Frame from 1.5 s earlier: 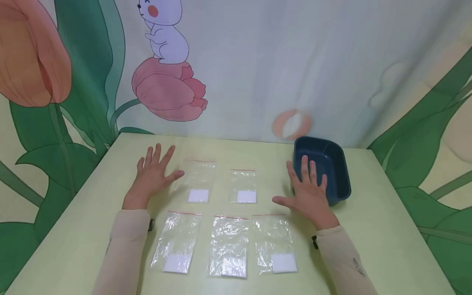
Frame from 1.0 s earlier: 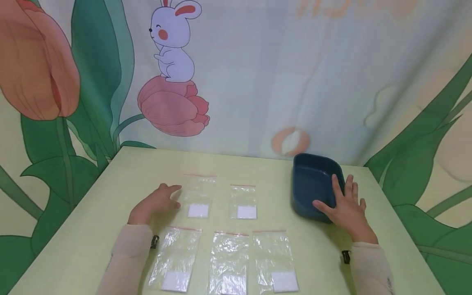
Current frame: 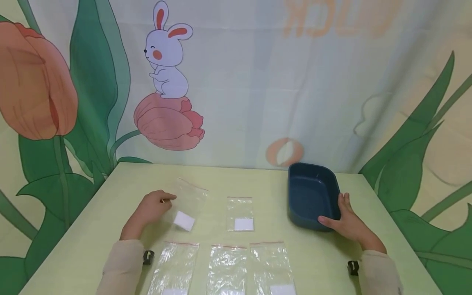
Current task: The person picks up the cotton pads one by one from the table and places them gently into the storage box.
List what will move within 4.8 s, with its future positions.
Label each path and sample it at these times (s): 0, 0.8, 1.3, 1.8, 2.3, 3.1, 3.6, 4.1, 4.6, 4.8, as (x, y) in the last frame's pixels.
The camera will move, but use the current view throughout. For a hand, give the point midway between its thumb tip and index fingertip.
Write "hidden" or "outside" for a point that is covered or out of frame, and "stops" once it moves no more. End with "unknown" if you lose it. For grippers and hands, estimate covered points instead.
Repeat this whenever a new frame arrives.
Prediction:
clear zip bag with cotton pad: (188, 206) (178, 214) (175, 202) (187, 195) (217, 179) (269, 171) (300, 176) (292, 182) (307, 184) (314, 189)
left hand: (179, 195) (177, 190) (175, 189) (186, 183) (214, 168) (265, 163) (294, 165) (283, 170) (298, 175) (305, 178)

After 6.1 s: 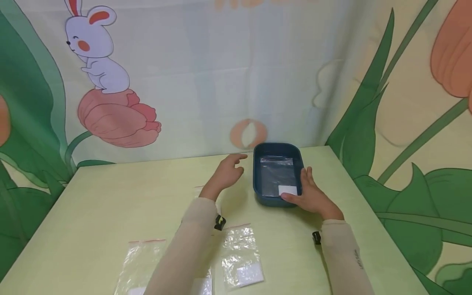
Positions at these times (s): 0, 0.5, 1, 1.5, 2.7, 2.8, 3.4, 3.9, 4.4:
small clear zip bag with cotton pad: (198, 192) (198, 192) (198, 192) (205, 206) (208, 200) (209, 199) (210, 195) (213, 193) (216, 189)
left hand: (244, 160) (207, 178) (201, 186) (199, 183) (207, 182) (207, 183) (206, 182) (208, 179) (211, 176)

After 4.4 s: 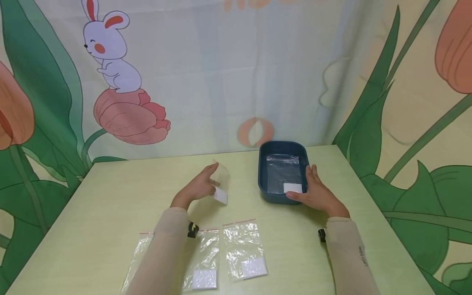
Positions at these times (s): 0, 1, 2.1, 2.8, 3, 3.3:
small clear zip bag with cotton pad: (221, 183) (241, 170) (273, 165) (283, 168) (290, 171) (292, 173)
left hand: (218, 173) (237, 160) (266, 156) (275, 159) (281, 162) (284, 165)

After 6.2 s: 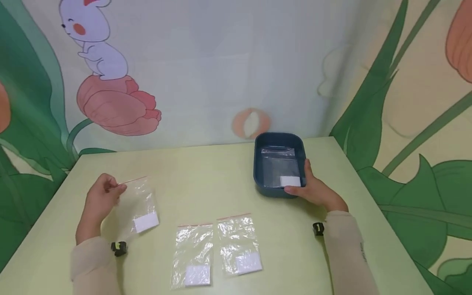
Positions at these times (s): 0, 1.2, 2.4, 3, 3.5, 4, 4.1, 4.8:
clear zip bag with cotton pad: (136, 206) (155, 178) (281, 158) (285, 168) (280, 170) stops
clear zip bag with cotton pad: (192, 256) (192, 256) (192, 256) (192, 256) (192, 256) (192, 256) (192, 256) (187, 228)
left hand: (133, 181) (158, 160) (280, 149) (280, 155) (269, 151) (219, 181) (204, 191) (180, 203)

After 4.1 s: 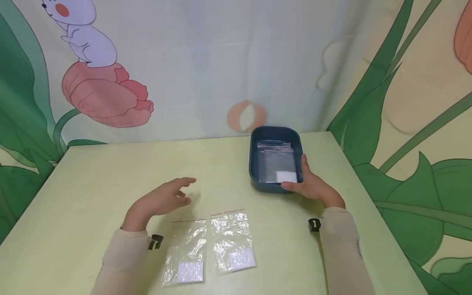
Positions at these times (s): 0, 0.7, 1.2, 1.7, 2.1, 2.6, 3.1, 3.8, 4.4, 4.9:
clear zip bag with cotton pad: (186, 252) (180, 226) (178, 221) (179, 222) (170, 209) (169, 195) (183, 178) (245, 148) (283, 157) (284, 161)
left hand: (198, 187) (174, 199) (172, 204) (177, 205) (171, 192) (176, 181) (184, 171) (238, 142) (276, 150) (278, 156)

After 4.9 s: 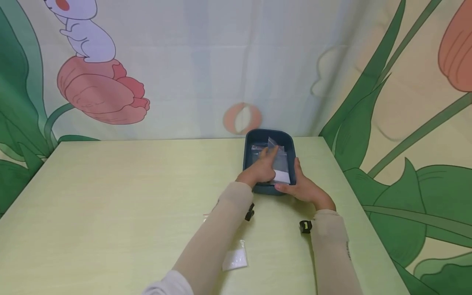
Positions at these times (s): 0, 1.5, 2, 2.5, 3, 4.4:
clear zip bag with cotton pad: (236, 255) (224, 241) (215, 227) (207, 207) (204, 174) (165, 179)
left hand: (271, 158) (213, 209) (206, 202) (208, 180) (198, 167) (159, 172)

